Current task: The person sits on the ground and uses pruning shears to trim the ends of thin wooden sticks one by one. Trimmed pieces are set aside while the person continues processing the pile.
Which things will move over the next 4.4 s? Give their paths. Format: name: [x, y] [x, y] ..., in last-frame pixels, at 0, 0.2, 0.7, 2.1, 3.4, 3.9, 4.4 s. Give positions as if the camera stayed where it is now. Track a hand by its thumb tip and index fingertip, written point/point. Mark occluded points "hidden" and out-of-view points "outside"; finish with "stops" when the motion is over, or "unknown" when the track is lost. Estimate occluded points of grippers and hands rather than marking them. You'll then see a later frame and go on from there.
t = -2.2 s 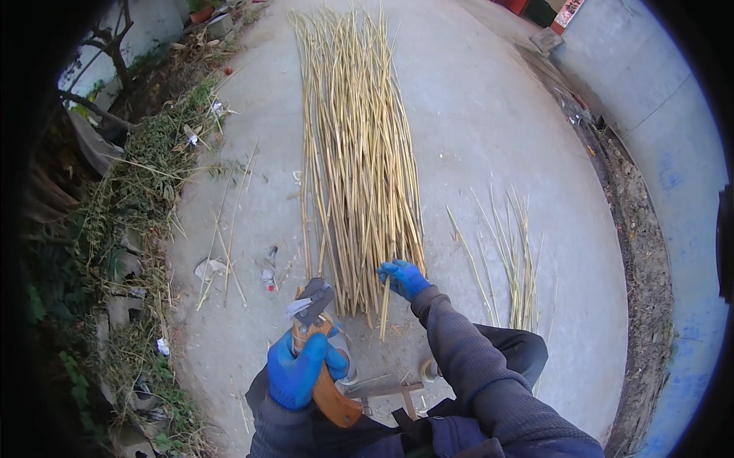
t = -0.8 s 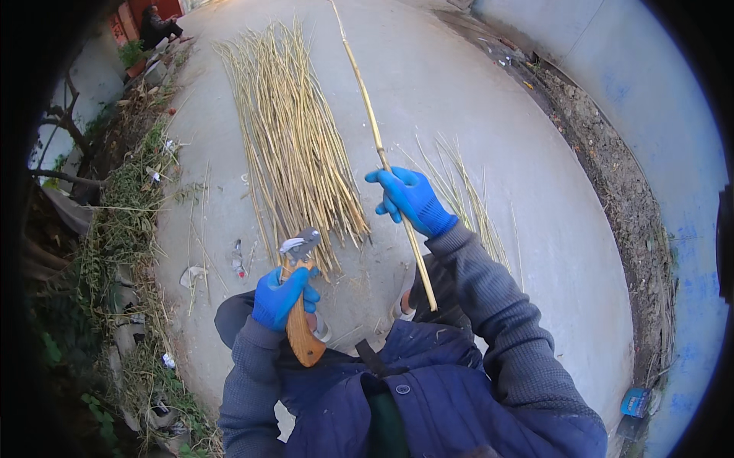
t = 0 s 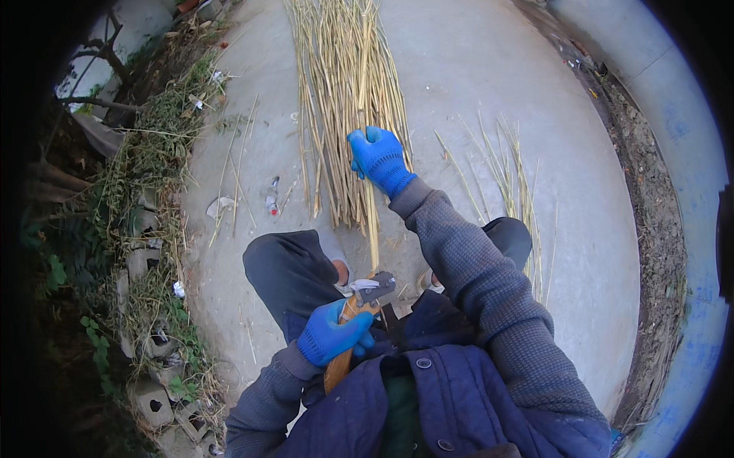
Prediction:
wooden-handled cutting tool: [349, 321] [347, 320] [335, 317] [402, 240] [454, 249] [446, 216] [440, 205]
long crooked bamboo stick: [364, 97] [364, 97] [360, 108] [400, 137] [484, 155] [476, 162] [468, 179]
left hand: [368, 317]/[370, 313] [365, 316]/[367, 314] [356, 308]/[357, 308] [417, 214]/[420, 220] [475, 229]/[478, 236] [462, 188]/[462, 193] [453, 181]/[452, 182]
right hand: [352, 135]/[356, 148] [353, 134]/[358, 147] [350, 150]/[355, 165] [437, 233]/[429, 239] [511, 300]/[512, 301] [509, 356]/[512, 352] [516, 342]/[507, 331]

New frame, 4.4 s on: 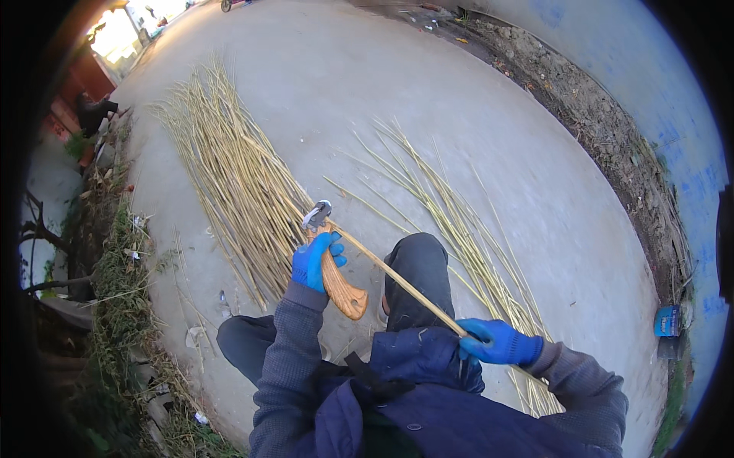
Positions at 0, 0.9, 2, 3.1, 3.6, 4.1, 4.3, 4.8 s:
wooden-handled cutting tool: [327, 261] [284, 253] [361, 296] [316, 318] [270, 253] [348, 265] [372, 279] [323, 219]
long crooked bamboo stick: [333, 227] [314, 230] [356, 220] [359, 302] [364, 289] [391, 253] [401, 252] [421, 278]
left hand: [323, 236]/[329, 233] [282, 229]/[293, 226] [370, 273]/[378, 274] [319, 297]/[328, 292] [265, 229]/[272, 225] [355, 238]/[360, 235] [374, 248]/[378, 246] [327, 191]/[331, 192]
right hand: [462, 343]/[454, 333] [482, 362]/[473, 352] [418, 301]/[416, 299] [486, 376]/[475, 366] [442, 351]/[439, 349] [437, 300]/[427, 296] [428, 301]/[424, 299] [473, 342]/[465, 327]

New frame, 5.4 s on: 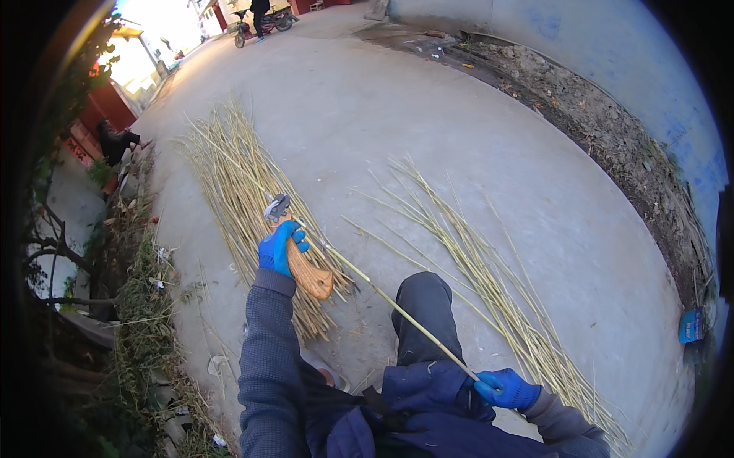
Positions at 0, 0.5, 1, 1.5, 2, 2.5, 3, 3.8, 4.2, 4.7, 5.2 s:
wooden-handled cutting tool: [291, 247] [319, 264] [170, 258] [247, 292] [266, 297] [287, 297] [306, 325] [220, 338] [220, 340] [230, 336] [234, 331]
long crooked bamboo stick: [430, 335] [433, 326] [503, 368] [526, 303] [515, 324] [497, 299] hidden hidden hidden hidden hidden
thin bamboo stick: hidden hidden hidden hidden hidden hidden hidden hidden hidden [285, 248] [269, 229]
left hand: [291, 223]/[296, 222] [315, 236]/[321, 235] [165, 239]/[166, 236] [241, 269]/[253, 264] [283, 279]/[279, 268] [295, 277]/[301, 277] [317, 316]/[325, 306] [211, 319]/[221, 314] [215, 326]/[230, 328] [227, 325]/[240, 327] [224, 312]/[234, 310]
right hand: [473, 387]/[470, 387] [439, 346]/[440, 339] [526, 384]/[524, 380] [525, 309]/[527, 311] [474, 290]/[476, 291] [468, 278]/[468, 279] [354, 276]/[344, 250] [336, 295]/[338, 295] [316, 310]/[322, 302] [307, 301]/[313, 301] [310, 276]/[308, 276]

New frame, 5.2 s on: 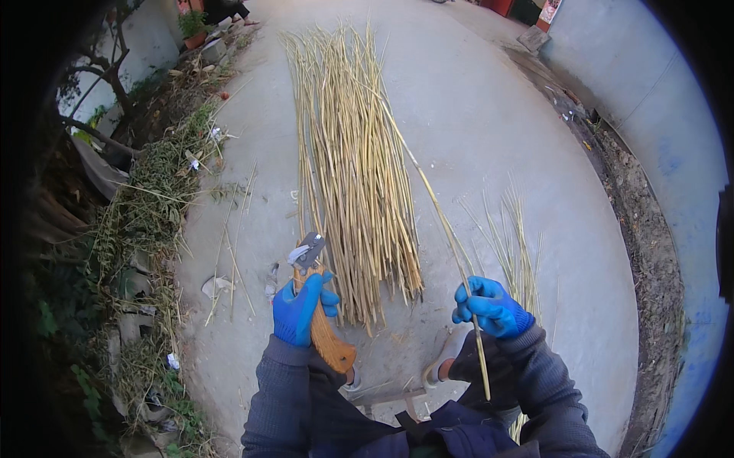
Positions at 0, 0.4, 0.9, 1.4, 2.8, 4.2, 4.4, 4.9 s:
wooden-handled cutting tool: [313, 305] [368, 354] [410, 423] [409, 412] [397, 354] [354, 304] [337, 298] [427, 373]
thin bamboo stick: [442, 218] [542, 223] [567, 261] [543, 254] [405, 280] [415, 340] [398, 330] [456, 330]
left hand: [314, 276]/[323, 276] [384, 339]/[384, 334] [429, 426]/[415, 418] [421, 417]/[409, 410] [412, 329]/[410, 319] [360, 268]/[361, 263] [342, 264]/[346, 261] [443, 347]/[441, 338]
right hand: [467, 302]/[459, 298] [523, 309]/[513, 296] [537, 299]/[530, 291] [495, 321]/[496, 315] [454, 395]/[458, 392] [480, 421]/[477, 417] [500, 444]/[493, 433] [462, 365]/[457, 361]

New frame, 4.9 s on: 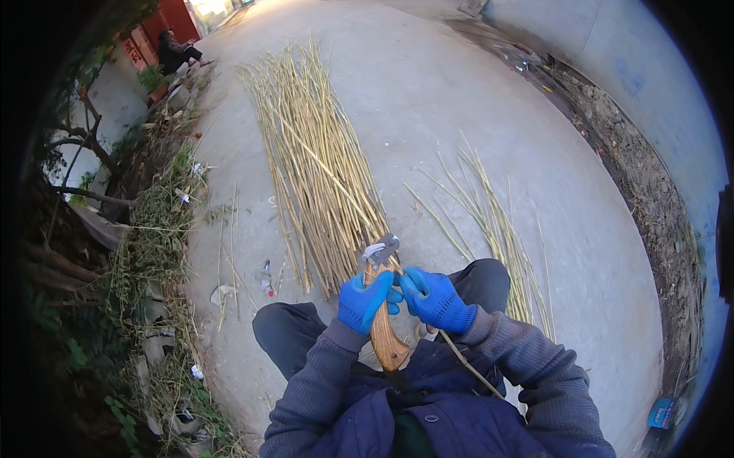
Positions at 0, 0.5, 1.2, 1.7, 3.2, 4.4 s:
wooden-handled cutting tool: [377, 302] [256, 263] [224, 263] [299, 267] [368, 314] [273, 268]
thin bamboo stick: [388, 254] [366, 303] [415, 343] [542, 321] hidden hidden
left hand: [381, 272]/[385, 269] [247, 238]/[253, 237] [217, 242]/[222, 239] [303, 244]/[306, 243] [388, 311]/[389, 301] [278, 259]/[291, 263]
right hand: [401, 286]/[400, 285] [471, 374]/[461, 365] [477, 383]/[473, 378] [536, 318]/[539, 320] [410, 283]/[403, 261] [333, 253]/[336, 240]

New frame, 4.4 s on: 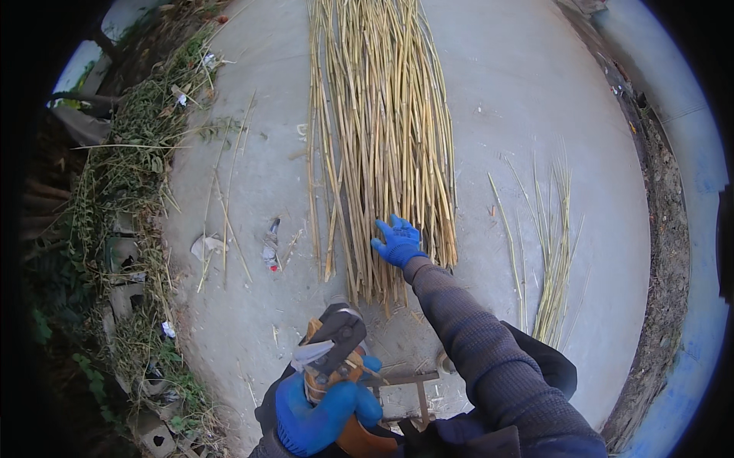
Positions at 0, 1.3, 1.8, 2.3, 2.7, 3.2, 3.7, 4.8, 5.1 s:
wooden-handled cutting tool: [331, 384] [353, 328] outside outside outside outside outside [358, 331] [441, 387]
slightly curved bamboo stick: hidden [600, 339] [669, 361] [673, 384] [635, 411] [607, 424] [618, 343] [449, 368] [501, 400]
left hand: [348, 382]/[361, 365] [362, 294]/[367, 283] outside/[461, 457] outside outside outside [502, 452]/[497, 427] [369, 295]/[374, 266] [470, 363]/[465, 346]
right hand: [375, 240]/[382, 219] [578, 444]/[550, 443] [637, 398]/[620, 380] [659, 403]/[649, 381] [585, 452]/[568, 437] outside/[533, 449] [501, 454]/[510, 434] outside/[506, 452] [506, 443]/[495, 425]

